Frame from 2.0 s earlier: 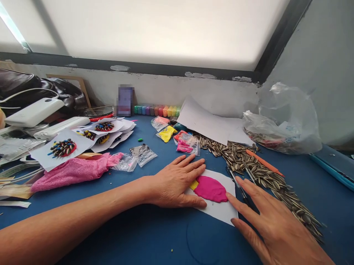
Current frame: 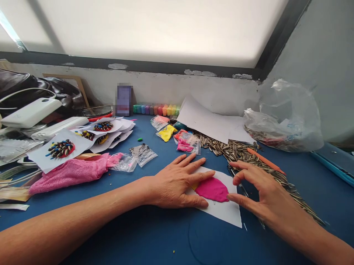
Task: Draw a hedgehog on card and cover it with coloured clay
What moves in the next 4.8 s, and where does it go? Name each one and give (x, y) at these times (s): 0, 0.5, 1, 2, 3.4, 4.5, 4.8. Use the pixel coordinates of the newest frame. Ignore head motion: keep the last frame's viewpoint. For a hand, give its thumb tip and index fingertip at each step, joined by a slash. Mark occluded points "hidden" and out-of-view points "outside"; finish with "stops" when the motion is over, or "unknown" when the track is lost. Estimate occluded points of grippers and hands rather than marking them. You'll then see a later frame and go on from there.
left hand: (211, 211)/(215, 172) (211, 211)/(215, 173) (211, 211)/(215, 172) (213, 209)/(210, 166) (207, 210)/(210, 170) (196, 184)/(204, 172) (198, 196)/(205, 174)
right hand: (226, 192)/(234, 187) (225, 192)/(234, 182) (237, 178)/(230, 174) (242, 191)/(220, 178) (224, 191)/(215, 177) (216, 202)/(204, 188) (212, 201)/(201, 186)

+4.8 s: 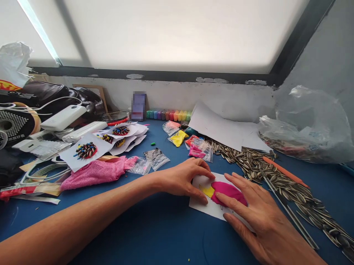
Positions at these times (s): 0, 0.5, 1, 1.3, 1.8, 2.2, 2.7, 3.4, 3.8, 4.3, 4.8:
left hand: (213, 205)/(219, 183) (212, 205)/(220, 180) (212, 206)/(221, 179) (214, 215)/(224, 177) (214, 215)/(222, 177) (215, 213)/(221, 179) (214, 212)/(222, 178) (215, 212)/(220, 181) (217, 215)/(222, 179) (217, 214)/(224, 179) (216, 216)/(221, 180)
right hand: (227, 212)/(215, 195) (227, 212)/(214, 195) (226, 215)/(214, 194) (224, 217)/(214, 193) (228, 211)/(218, 192) (237, 217)/(223, 209) (232, 218)/(218, 201) (222, 216)/(209, 197) (232, 212)/(219, 192) (229, 211)/(220, 189) (233, 196)/(221, 185)

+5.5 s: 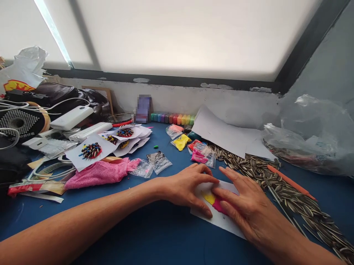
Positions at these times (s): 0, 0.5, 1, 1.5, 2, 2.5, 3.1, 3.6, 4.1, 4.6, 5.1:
left hand: (215, 223)/(222, 186) (214, 224)/(222, 186) (216, 222)/(222, 185) (229, 234)/(231, 186) (230, 234)/(230, 186) (229, 232)/(230, 186) (230, 233)/(232, 188) (231, 233)/(232, 189) (232, 232)/(232, 189) (230, 231)/(230, 190) (231, 236)/(228, 188)
right hand: (221, 202)/(212, 193) (227, 206)/(215, 193) (248, 224)/(234, 197) (253, 245)/(240, 209) (259, 263)/(245, 216) (264, 264)/(249, 217) (258, 217)/(256, 221) (240, 212)/(243, 196) (261, 220)/(240, 199) (266, 223)/(242, 196) (250, 205)/(232, 190)

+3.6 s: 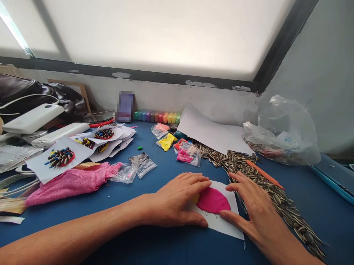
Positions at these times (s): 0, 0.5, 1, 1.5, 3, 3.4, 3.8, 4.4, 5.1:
white card with pink and yellow clay hedgehog: (211, 205) (211, 205) (211, 205) (211, 205) (210, 198) (211, 205) (214, 213) (214, 209) (213, 210)
left hand: (212, 229)/(215, 186) (212, 228)/(214, 185) (211, 227)/(213, 186) (212, 231)/(211, 184) (204, 172)/(204, 177) (200, 177)/(206, 181) (198, 185)/(202, 188) (206, 188)/(214, 181) (221, 237)/(226, 186)
right hand: (221, 206)/(225, 191) (239, 212)/(222, 194) (243, 214)/(223, 192) (230, 199)/(215, 186) (236, 187)/(228, 181) (224, 197)/(215, 188) (238, 196)/(221, 190) (242, 202)/(223, 193) (227, 213)/(219, 196)

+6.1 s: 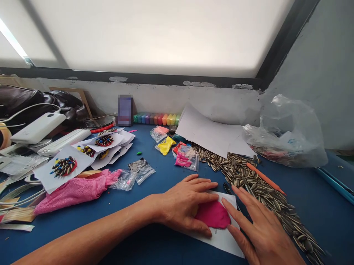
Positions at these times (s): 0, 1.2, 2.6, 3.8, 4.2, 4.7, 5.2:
white card with pink and yellow clay hedgehog: (209, 219) (206, 208) stops
left hand: (213, 244)/(224, 201) (209, 230)/(217, 189) (214, 237)/(219, 190) (215, 237)/(219, 190) (214, 237)/(221, 192) (214, 237)/(218, 187) (214, 236)/(216, 184)
right hand: (230, 223)/(222, 199) (234, 227)/(228, 202) (243, 216)/(219, 201) (243, 217)/(219, 198) (246, 218)/(222, 201) (243, 229)/(222, 206) (221, 201)/(218, 190)

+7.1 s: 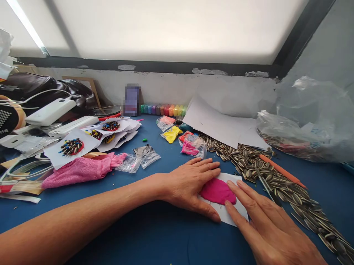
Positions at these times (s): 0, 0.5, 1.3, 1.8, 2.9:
right hand: (251, 225)/(224, 203) (248, 224)/(220, 201) (251, 211)/(232, 194) (257, 213)/(231, 199) (261, 210)/(236, 187)

